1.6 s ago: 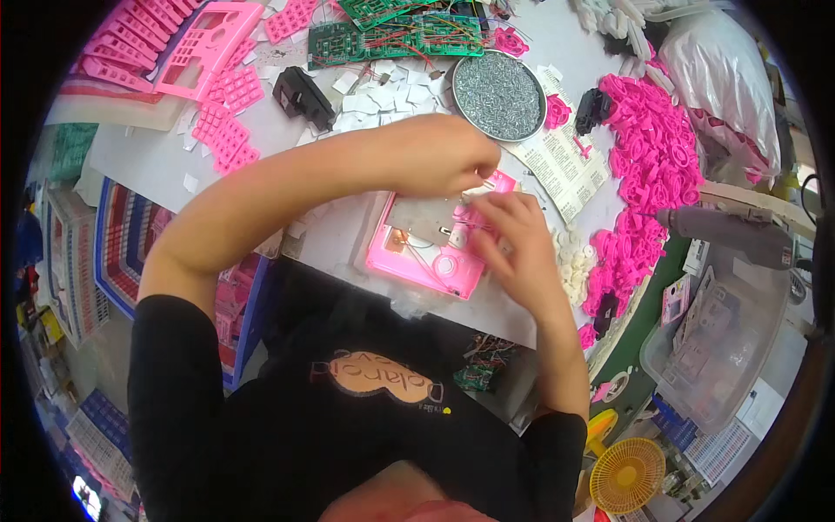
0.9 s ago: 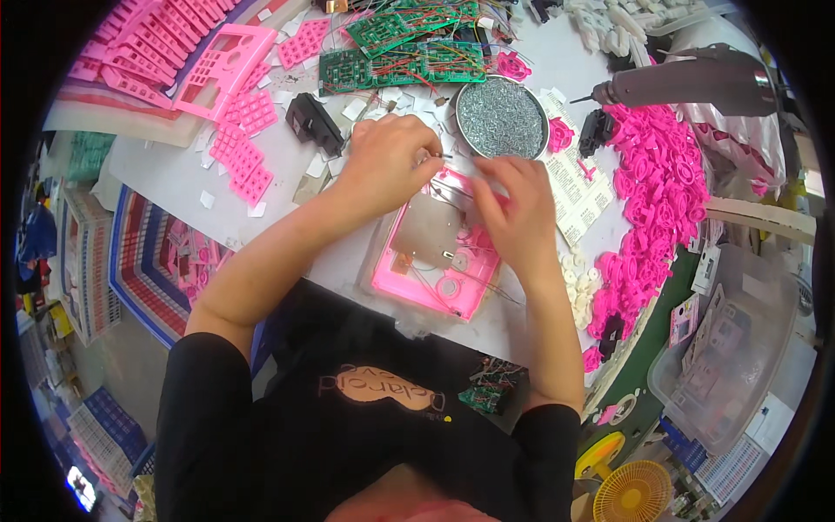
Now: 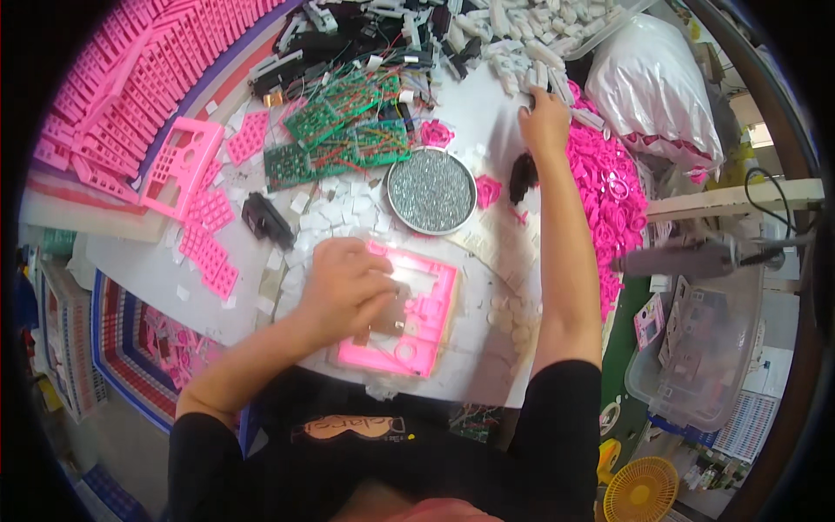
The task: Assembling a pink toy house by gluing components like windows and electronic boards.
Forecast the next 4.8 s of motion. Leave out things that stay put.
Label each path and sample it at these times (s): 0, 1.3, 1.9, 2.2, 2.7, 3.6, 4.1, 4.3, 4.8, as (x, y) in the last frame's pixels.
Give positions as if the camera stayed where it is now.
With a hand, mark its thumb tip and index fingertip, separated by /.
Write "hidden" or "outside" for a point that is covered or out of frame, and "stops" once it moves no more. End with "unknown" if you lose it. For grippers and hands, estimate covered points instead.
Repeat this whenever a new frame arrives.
white plastic roller housing: (538, 81) hidden (381, 310) (379, 313) (378, 314) (368, 316) (380, 315) stops
gray electric screwdriver: (681, 258) (681, 258) (681, 258) (681, 258) (681, 258) (681, 258) (681, 258) (681, 258) (588, 179)
left hand: (383, 297)/(391, 286) (384, 284)/(383, 277) (374, 290)/(375, 283) (372, 294)/(376, 286) (368, 300)/(371, 291) (377, 296)/(369, 287) (385, 293)/(377, 286) (411, 204)/(408, 196) (435, 201)/(427, 195)
right hand: (524, 106)/(530, 91) (399, 309)/(401, 268) (408, 325)/(407, 282) (406, 328)/(400, 292) (408, 326)/(396, 295) (405, 326)/(390, 300) (417, 324)/(406, 293) (626, 245)/(651, 228) (527, 179)/(539, 139)

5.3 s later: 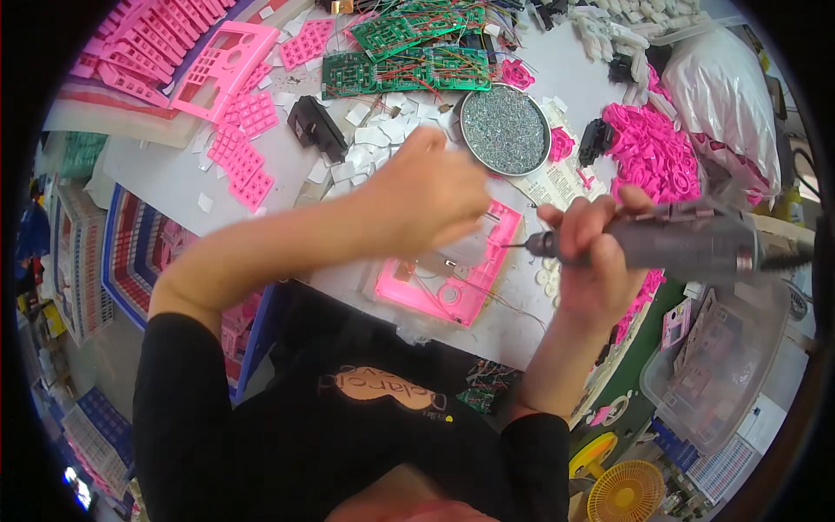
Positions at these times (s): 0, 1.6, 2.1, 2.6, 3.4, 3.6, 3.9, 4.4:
white plastic roller housing: (459, 248) (437, 239) (437, 241) (452, 244) (476, 208) (475, 211) (464, 209) (476, 207)
gray electric screwdriver: (652, 244) (564, 301) (553, 325) (731, 174) stops
left hand: (471, 225)/(467, 214) (428, 263)/(426, 230) (429, 268)/(428, 240) (430, 265)/(427, 237) (431, 251)/(451, 192) (431, 250)/(455, 195) (430, 245)/(452, 192) (472, 172)/(466, 162)
right hand: (602, 242)/(623, 183) (475, 269)/(508, 242) (451, 287)/(489, 254) (470, 287)/(510, 192) (502, 197)/(515, 186) (488, 235)/(491, 192) (493, 234)/(481, 192) (538, 211)/(537, 176)

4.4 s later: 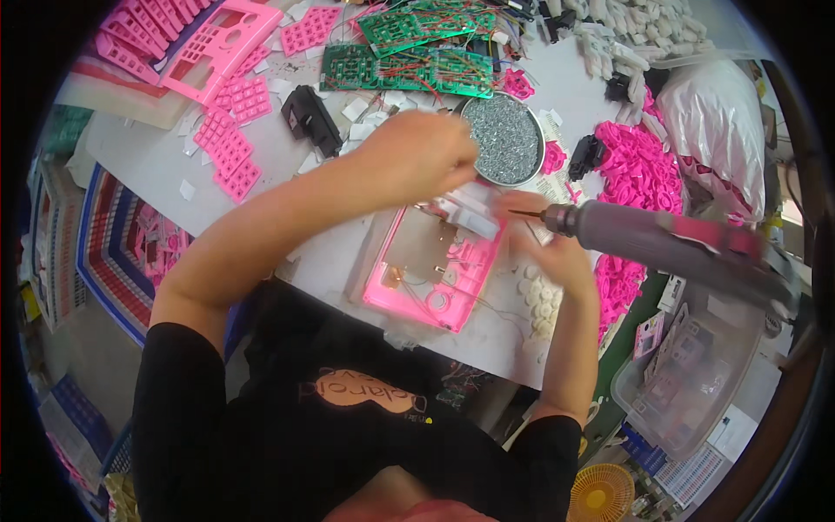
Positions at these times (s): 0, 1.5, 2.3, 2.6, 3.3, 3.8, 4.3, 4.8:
white plastic roller housing: (467, 215) (475, 223) (468, 216) (442, 217) hidden hidden hidden hidden
gray electric screwdriver: (665, 245) (639, 313) (653, 235) (702, 198) stops
pink rose-shaped knob: hidden hidden hidden hidden (613, 161) (488, 256) (452, 275) (457, 272)
left hand: (466, 180)/(461, 169) (460, 232)/(473, 220) (458, 219)/(479, 201) (405, 233)/(447, 197) (238, 312)/(252, 283) (492, 269)/(493, 264) (430, 295)/(444, 258) (412, 320)/(437, 282)
right hand: (527, 224)/(529, 190) (580, 285)/(626, 221) (598, 216)/(627, 157) (628, 226)/(645, 206) (612, 163)/(616, 170) (487, 287)/(495, 275) (466, 270)/(475, 269) (461, 267)/(469, 262)

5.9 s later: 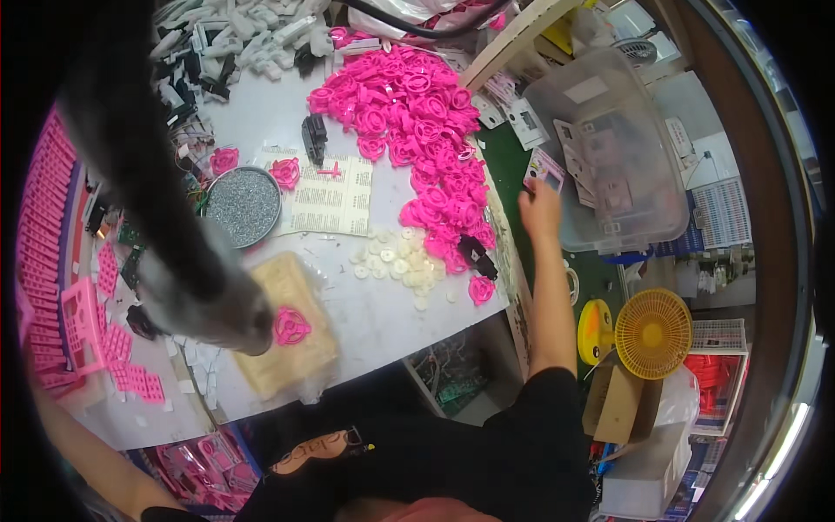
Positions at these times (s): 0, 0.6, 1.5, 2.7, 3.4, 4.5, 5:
pink toy panel frame: hidden (252, 313) (247, 297) (238, 324) (226, 312) (239, 299) (272, 321)
cartoon-printed faceplate: (544, 171) (308, 289) (210, 345) (213, 356) (203, 340) (208, 334) hidden
right hand: (521, 197)/(523, 183) (462, 247)/(451, 234) (257, 347)/(247, 287) (266, 379)/(229, 320) (270, 366)/(250, 325) (291, 344)/(271, 304) (313, 320)/(278, 281)

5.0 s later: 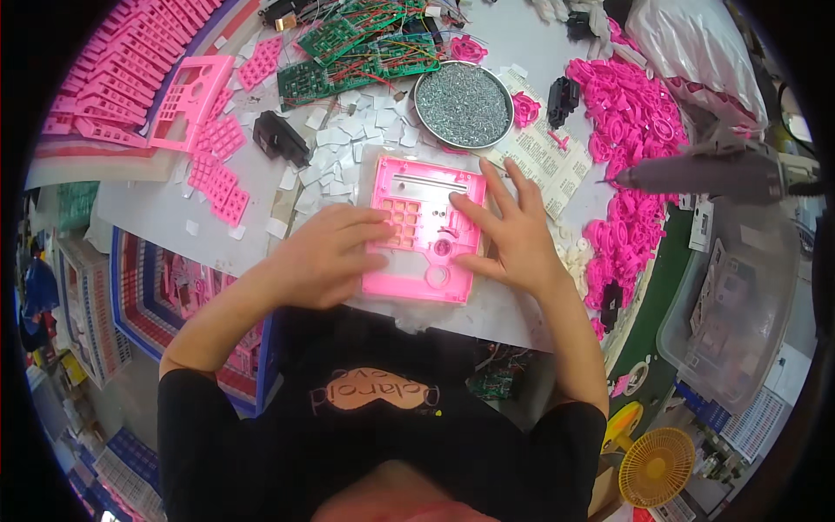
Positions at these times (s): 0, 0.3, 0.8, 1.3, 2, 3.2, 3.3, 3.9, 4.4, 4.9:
gray electric screwdriver: (705, 174) (705, 174) (705, 174) (705, 174) (705, 174) (600, 1) (552, 5) (571, 297) (565, 306) (537, 277)
small white plastic disc: hidden hidden (565, 224) (454, 272) hidden (443, 250) (443, 250) hidden hidden hidden
left hand: (353, 276)/(380, 261) (402, 300)/(428, 260) (403, 297)/(428, 259) (432, 292)/(429, 283) (417, 276)/(425, 253) (457, 223)/(451, 214) (441, 233)/(441, 225) (442, 266)/(439, 260) (441, 266)/(441, 256) (428, 280)/(434, 264)
right hand: (463, 258)/(460, 200) (461, 254)/(467, 202) (563, 223)/(568, 214) (468, 274)/(467, 256) (452, 243)/(463, 242) outside outside (564, 335)/(540, 264) (543, 349)/(529, 277) (471, 280)/(485, 252)

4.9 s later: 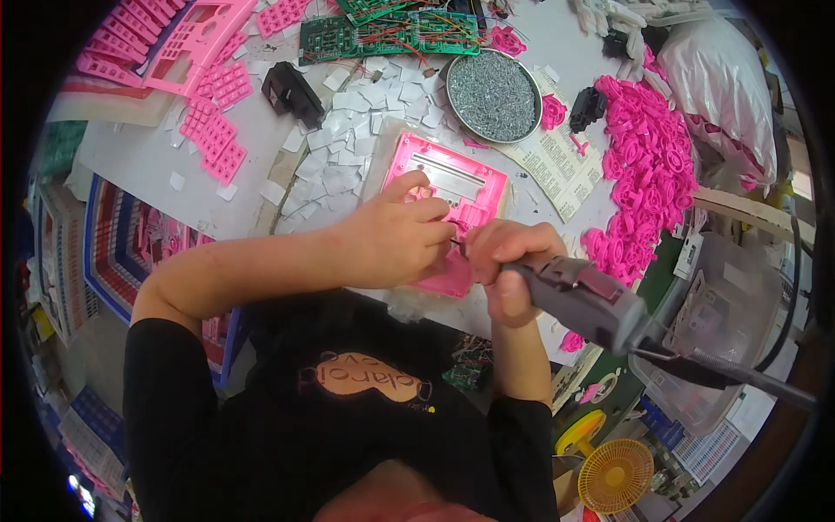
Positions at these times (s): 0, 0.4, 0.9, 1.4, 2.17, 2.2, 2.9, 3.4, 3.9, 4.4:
gray electric screwdriver: (568, 294) (572, 265) (665, 255) (706, 156) stops
pink button keypad: (224, 84) (224, 84) (223, 88) (371, 182) (405, 203) (403, 202) hidden hidden hidden hidden
green circuit board with wires: (385, 7) (385, 7) (385, 7) (385, 7) (385, 7) (385, 7) (385, 7) outside outside hidden
left hand: (424, 268)/(433, 253) (431, 262)/(433, 255) (229, 95)/(222, 67) (355, 198)/(366, 178) (375, 246)/(390, 227) (372, 244)/(387, 226) (368, 9)/(336, 6) outside outside unknown
right hand: (488, 282)/(504, 254) (537, 269)/(524, 231) (654, 243)/(652, 203) (448, 185)/(416, 176) (422, 207)/(430, 170) (423, 216)/(432, 176) (376, 287)/(406, 195) (375, 285)/(397, 195) (389, 264)/(394, 205) (400, 236)/(400, 206)

